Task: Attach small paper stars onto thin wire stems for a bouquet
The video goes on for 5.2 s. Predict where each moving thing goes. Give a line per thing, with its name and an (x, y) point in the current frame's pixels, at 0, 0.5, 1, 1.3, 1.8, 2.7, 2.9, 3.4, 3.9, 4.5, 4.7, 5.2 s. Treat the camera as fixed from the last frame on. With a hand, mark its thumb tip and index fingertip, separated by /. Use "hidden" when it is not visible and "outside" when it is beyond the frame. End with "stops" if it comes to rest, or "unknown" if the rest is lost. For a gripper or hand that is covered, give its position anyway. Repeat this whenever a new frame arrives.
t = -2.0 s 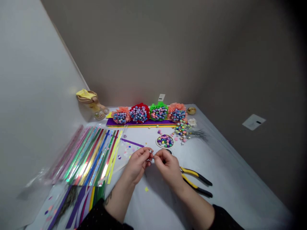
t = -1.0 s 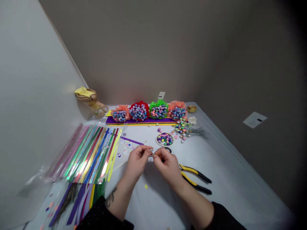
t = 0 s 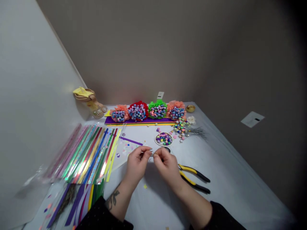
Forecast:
small silver paper star: (152, 152) (152, 152) (152, 152) (153, 153) (152, 153) (150, 152) (151, 152) (153, 153) (152, 154) (154, 155) (155, 156) (144, 148)
left hand: (150, 151)/(150, 150) (151, 151)/(152, 151) (151, 152)/(153, 152) (151, 153)/(154, 153) (151, 154)/(154, 153) (149, 152)/(150, 151) (149, 152)/(151, 151) (153, 155)/(155, 155) (151, 154)/(152, 152) (153, 157)/(154, 156) (154, 157)/(155, 157) (143, 150)/(143, 148)

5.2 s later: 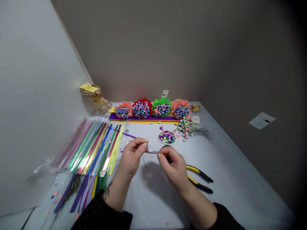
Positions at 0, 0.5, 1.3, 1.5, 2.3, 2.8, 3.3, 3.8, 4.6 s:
small silver paper star: (147, 144) (154, 150) (156, 152) (156, 152) (157, 153) (158, 154) (164, 159) (163, 159) (163, 165)
thin wire stem: (144, 163) hidden hidden hidden hidden hidden hidden hidden (173, 199)
left hand: (146, 146)/(146, 143) (154, 151)/(157, 149) (156, 152)/(161, 152) (157, 152)/(160, 152) (152, 154)/(159, 151) (153, 156)/(160, 154) (162, 159)/(168, 157) (163, 160)/(164, 157) (163, 170)/(165, 165)
right hand: (159, 154)/(160, 159) (165, 154)/(162, 157) (163, 154)/(161, 158) (164, 154)/(161, 157) (160, 154)/(160, 159) (162, 156)/(160, 160) (170, 164)/(166, 163) (168, 165)/(168, 170) (165, 178)/(167, 178)

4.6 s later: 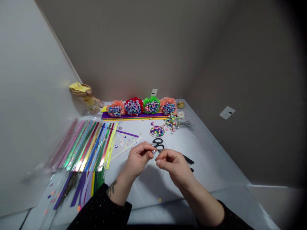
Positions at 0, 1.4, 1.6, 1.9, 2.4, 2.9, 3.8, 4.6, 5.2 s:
thin wire stem: (163, 176) (153, 175) (154, 182) (159, 179) (154, 176) hidden hidden hidden (157, 175)
left hand: (154, 154)/(156, 152) (155, 152)/(156, 149) (155, 152)/(157, 149) (155, 151)/(157, 149) (155, 150)/(158, 148) stops
right hand: (157, 162)/(158, 162) (160, 158)/(157, 162) (158, 156)/(158, 161) (157, 155)/(158, 158) (161, 155)/(157, 159) (159, 153)/(158, 158) (159, 152)/(158, 155) (159, 152)/(157, 155) (156, 151)/(157, 153)

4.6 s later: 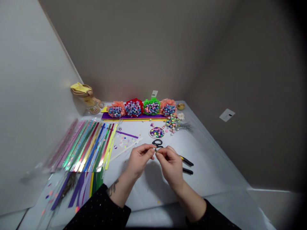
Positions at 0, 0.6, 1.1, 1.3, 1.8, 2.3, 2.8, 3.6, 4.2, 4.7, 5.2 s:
thin wire stem: hidden (156, 176) (157, 175) (155, 175) (151, 176) hidden hidden hidden hidden (143, 144) (141, 138)
left hand: (155, 150)/(156, 148) (154, 149)/(155, 148) (154, 149)/(155, 147) (154, 149)/(155, 148) (153, 147)/(153, 147) (152, 148)/(150, 152) (150, 148)/(150, 150) (150, 148)/(153, 147) (151, 147)/(152, 147) (150, 147)/(151, 149) (151, 149)/(152, 153)
right hand: (158, 153)/(157, 156) (156, 152)/(156, 154) (155, 152)/(155, 153) (155, 152)/(156, 153) (154, 149)/(155, 153) (153, 152)/(155, 155) (152, 150)/(151, 152) (156, 148)/(152, 149) (156, 149)/(155, 149) (158, 148)/(156, 148) (157, 152)/(154, 153)

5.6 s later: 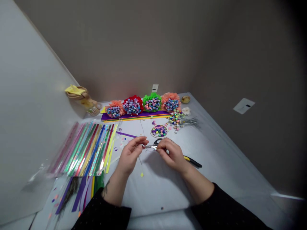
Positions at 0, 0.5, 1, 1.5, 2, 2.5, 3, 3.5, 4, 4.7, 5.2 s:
small silver paper star: (155, 148) (152, 147) (151, 147) (150, 147) (149, 147) (151, 149) (122, 137) (135, 141) (139, 139) (139, 142) (145, 146)
thin wire stem: (143, 133) (145, 144) hidden hidden hidden hidden (139, 157) (144, 146) (145, 146) (146, 147) (149, 148)
left hand: (143, 146)/(145, 139) (140, 143)/(137, 145) (149, 147)/(148, 148) (147, 146)/(147, 146) (145, 146)/(146, 147) (151, 149)/(152, 147) (124, 137)/(123, 136) (135, 140)/(135, 139) (137, 140)/(137, 139) (137, 141)/(137, 141) (145, 144)/(145, 144)
right hand: (159, 149)/(158, 153) (156, 148)/(156, 152) (155, 148)/(156, 152) (156, 149)/(155, 153) (154, 150)/(152, 152) (154, 150)/(155, 154) (159, 147)/(157, 151) (153, 151)/(152, 147) (153, 149)/(150, 147) (154, 150)/(151, 151) (154, 149)/(151, 151)

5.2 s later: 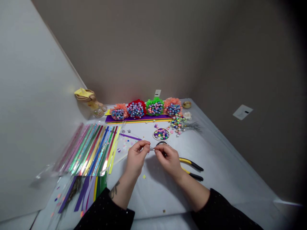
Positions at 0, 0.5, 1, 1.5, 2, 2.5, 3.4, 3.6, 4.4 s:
left hand: (149, 145)/(149, 145) (150, 147)/(149, 147) (150, 147)/(148, 150) (148, 145)/(148, 146) (148, 145)/(146, 148) (148, 146)/(147, 148) (150, 147)/(149, 150) (148, 145)/(147, 142) (147, 145)/(147, 139)
right hand: (157, 151)/(155, 152) (157, 150)/(156, 154) (157, 150)/(156, 153) (157, 150)/(155, 151) (155, 150)/(153, 151) (156, 151)/(152, 151) (156, 152)/(154, 153) (158, 151)/(157, 154) (177, 147)/(175, 149)

